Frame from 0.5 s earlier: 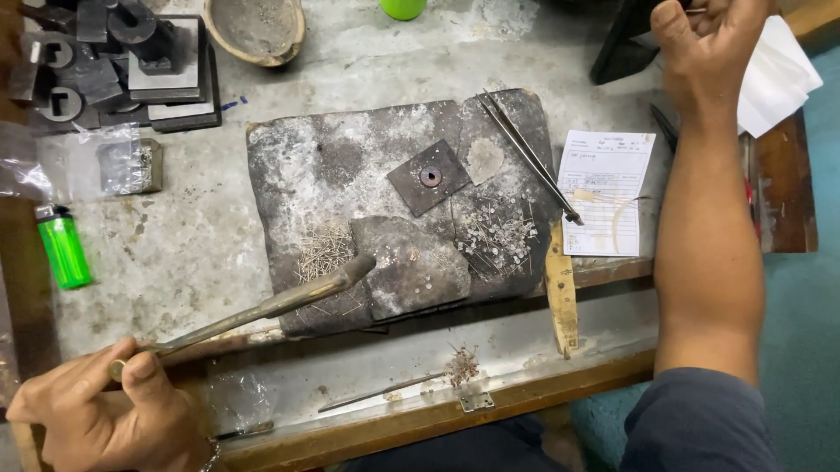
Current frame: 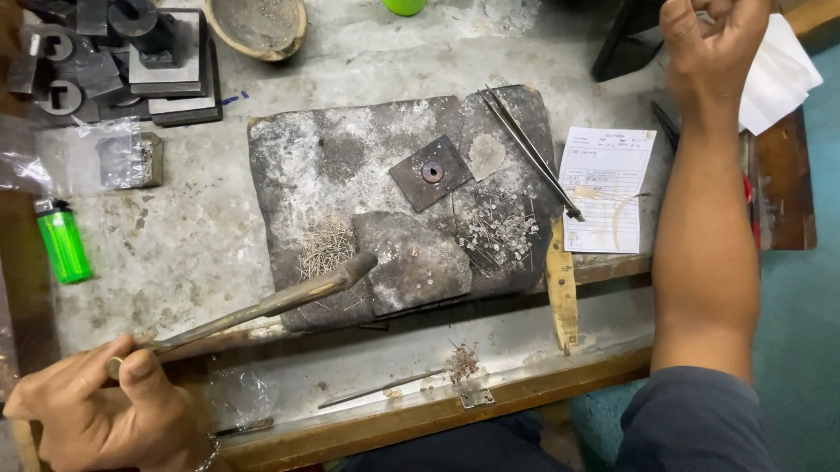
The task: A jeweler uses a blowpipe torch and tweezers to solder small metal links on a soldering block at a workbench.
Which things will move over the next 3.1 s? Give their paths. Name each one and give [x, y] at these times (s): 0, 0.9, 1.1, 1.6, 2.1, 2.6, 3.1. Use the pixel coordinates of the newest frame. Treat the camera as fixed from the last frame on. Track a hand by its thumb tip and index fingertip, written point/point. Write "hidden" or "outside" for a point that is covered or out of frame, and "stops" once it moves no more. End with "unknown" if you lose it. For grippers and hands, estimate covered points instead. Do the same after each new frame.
left hand: [131, 347]/[121, 348] [136, 346]/[123, 347] [135, 345]/[127, 345] [129, 341]/[125, 348] [141, 343]/[133, 343] [149, 337]/[142, 336] [145, 338]/[136, 343]
right hand: outside [668, 10]/outside [678, 10]/outside [684, 14]/outside [704, 5]/outside [735, 3]/outside [740, 7]/outside

